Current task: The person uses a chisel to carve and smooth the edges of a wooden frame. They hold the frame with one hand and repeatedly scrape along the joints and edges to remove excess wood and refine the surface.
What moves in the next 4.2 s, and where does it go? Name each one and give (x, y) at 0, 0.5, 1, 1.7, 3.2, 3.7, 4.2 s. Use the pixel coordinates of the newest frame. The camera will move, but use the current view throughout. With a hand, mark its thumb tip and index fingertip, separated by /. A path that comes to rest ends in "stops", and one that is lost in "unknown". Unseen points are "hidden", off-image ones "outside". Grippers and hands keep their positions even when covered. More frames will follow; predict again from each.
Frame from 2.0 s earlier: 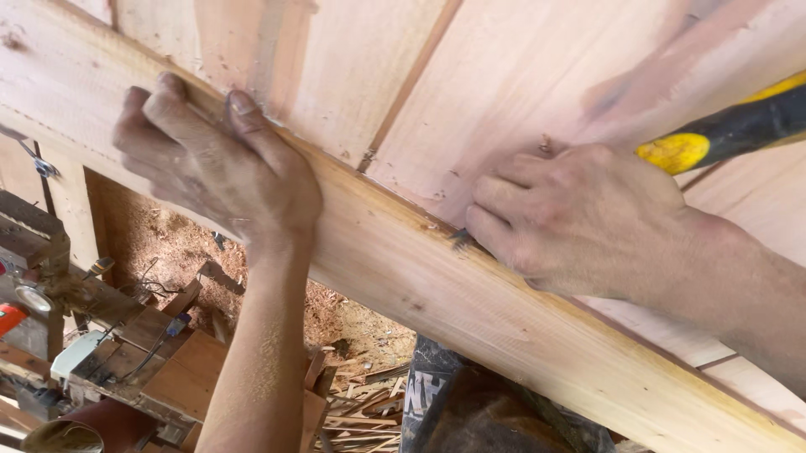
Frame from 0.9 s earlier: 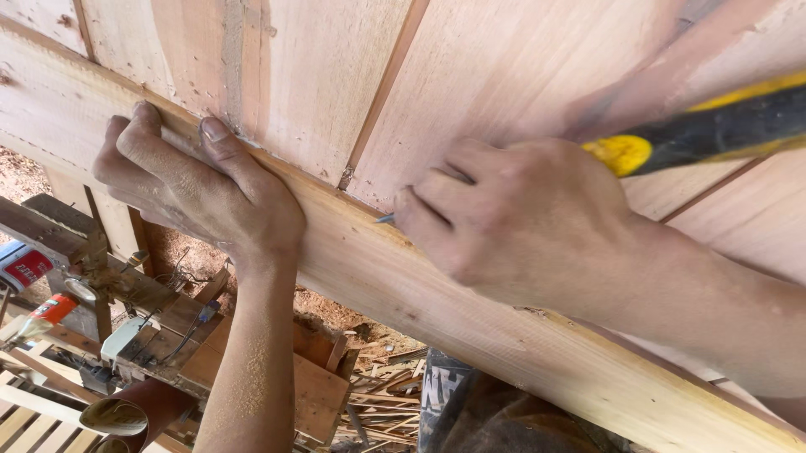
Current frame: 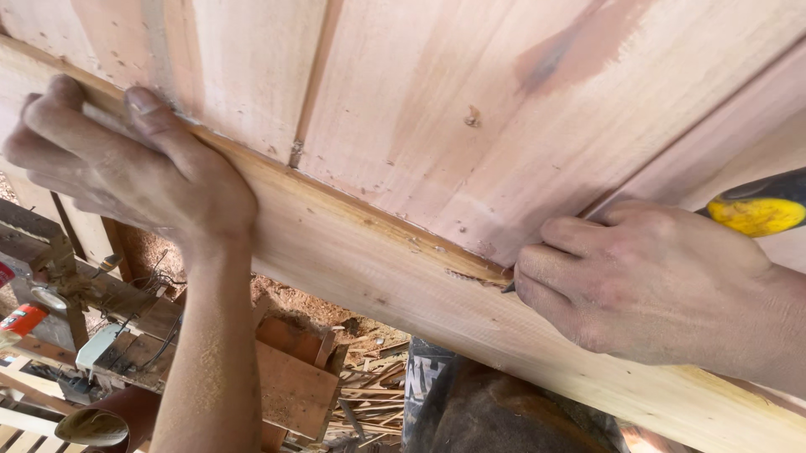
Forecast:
chisel with black and yellow handle: (730, 214) (800, 331) outside (693, 433) outside (744, 149) outside
left hand: (126, 112)/(74, 95) (192, 138)/(92, 91) outside/(703, 427) (644, 429)/(642, 422) (572, 270)/(509, 252) (568, 283)/(520, 261) (574, 275)/(519, 256)
right hand: (576, 291)/(546, 263) (669, 367)/(650, 331) (796, 413)/(800, 388) (697, 436)/(684, 390) (683, 214)/(671, 189) (584, 192)/(561, 174) (635, 222)/(635, 203)

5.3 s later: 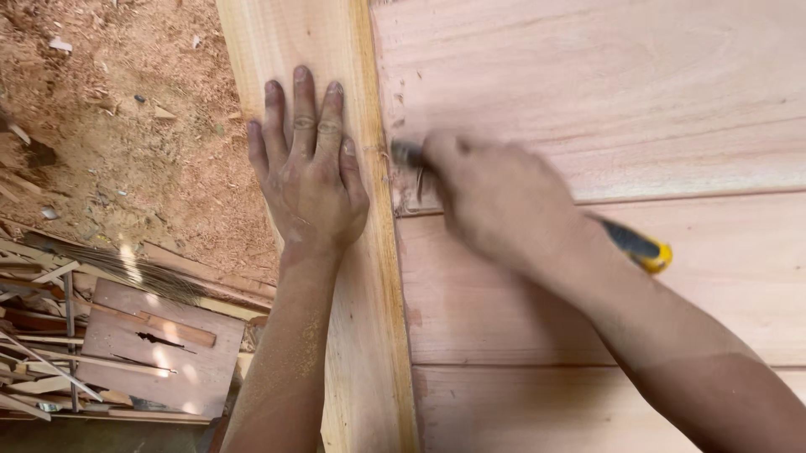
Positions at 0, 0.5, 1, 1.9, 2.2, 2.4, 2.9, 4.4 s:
chisel with black and yellow handle: (542, 211) (555, 101) (557, 222) (559, 106) (534, 92) (535, 153) (535, 263) (554, 271)
left hand: (344, 137)/(336, 85) (351, 142)/(341, 87) (349, 135)/(340, 81) (345, 135)/(340, 84) (353, 140)/(345, 80) (357, 144)/(347, 78) (351, 133)/(340, 78) (360, 131)/(346, 84)
right hand: (442, 172)/(453, 168) (443, 63)/(441, 48) (457, 198)/(452, 182) (440, 51)/(445, 38) (425, 42)/(417, 33) (448, 101)/(457, 111) (457, 221)/(457, 211) (453, 220)/(469, 218)

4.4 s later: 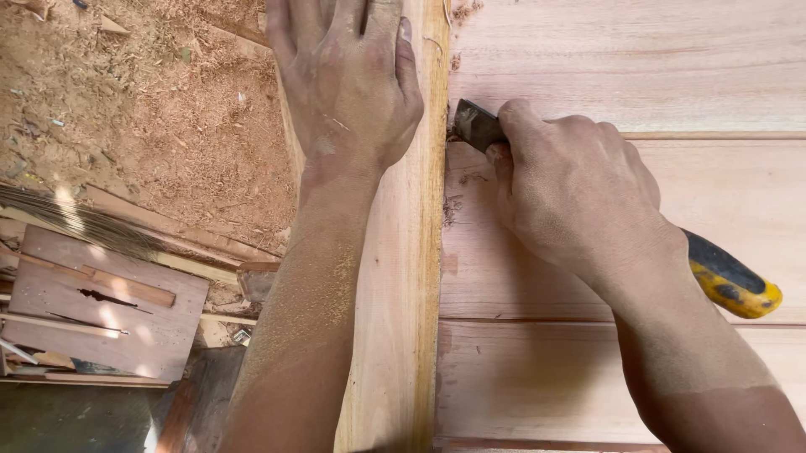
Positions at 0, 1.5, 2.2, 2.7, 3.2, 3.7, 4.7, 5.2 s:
chisel with black and yellow handle: (623, 214) (594, 263) (592, 288) (565, 374) (549, 265) (584, 245) (609, 275) (576, 358)
left hand: (393, 38)/outside (371, 20)/outside (388, 6)/outside (359, 16)/(353, 5) (356, 17)/outside (375, 22)/outside (364, 30)/(357, 50) unknown
right hand: (505, 152)/(521, 153) (486, 181)/(498, 173) (491, 243)/(480, 219) (468, 350)/(468, 338) (491, 210)/(475, 168) (467, 164)/(488, 160) (494, 228)/(487, 223) (482, 341)/(475, 337)

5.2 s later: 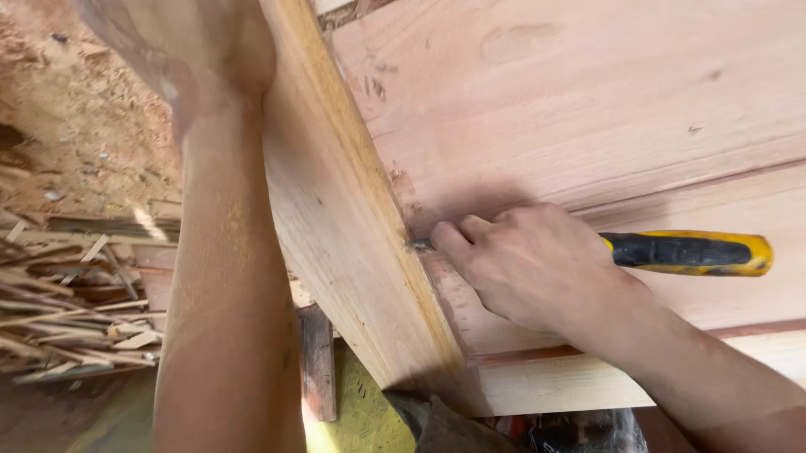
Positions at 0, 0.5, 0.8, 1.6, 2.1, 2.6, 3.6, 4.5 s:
chisel with black and yellow handle: (607, 249) (552, 316) (632, 284) (580, 305) (566, 97) (543, 94) (590, 271) (606, 239)
right hand: (490, 255)/(485, 252) (546, 322)/(534, 281) (625, 292)/(610, 252) (559, 298)/(532, 277) (435, 56)/(449, 32) (417, 69)/(411, 23) (480, 257)/(472, 235) (492, 228)/(474, 208)

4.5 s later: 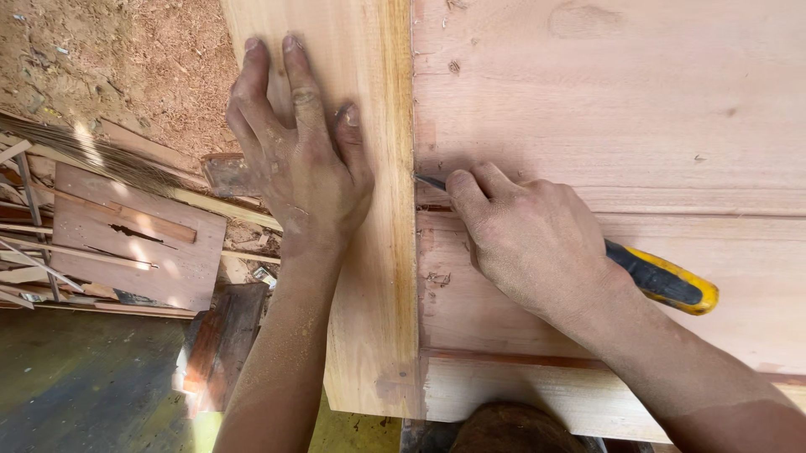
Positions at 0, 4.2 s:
chisel with black and yellow handle: (592, 249) (623, 385)
left hand: (344, 104)/(292, 48) (420, 216)/(417, 185)
right hand: (487, 217)/(475, 193) (610, 393)/(599, 362)

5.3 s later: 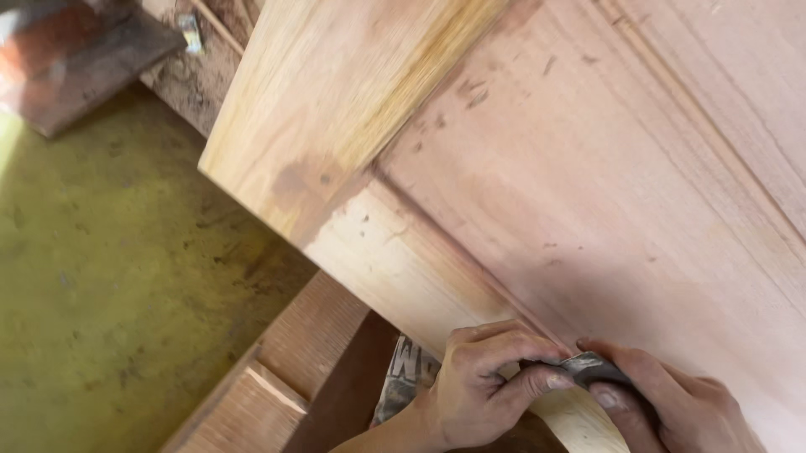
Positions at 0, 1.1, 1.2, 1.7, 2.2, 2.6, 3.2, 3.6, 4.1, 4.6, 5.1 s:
chisel with black and yellow handle: (617, 384) (541, 148) (535, 145) (610, 164) (606, 139) (559, 141) (587, 168) (627, 211) (685, 275) (753, 376) outside
left hand: (559, 380)/(556, 358) (325, 127)/(265, 80) (322, 127)/(261, 78) (310, 129)/(252, 80) (309, 129)/(252, 84) (315, 133)/(256, 86) (316, 136)/(257, 87) (304, 131)/(245, 80) (279, 134)/(234, 77) (348, 187)/(292, 140) (456, 272)/(435, 215)
right hand: (597, 385)/(595, 346) (422, 158)/(403, 144) (417, 156)/(397, 139) (464, 199)/(471, 192) (465, 160)/(444, 146) (419, 177)/(402, 153) (455, 206)/(436, 183) (486, 256)/(472, 233) (538, 307)/(533, 287) (613, 397)/(604, 374) outside/(669, 452)

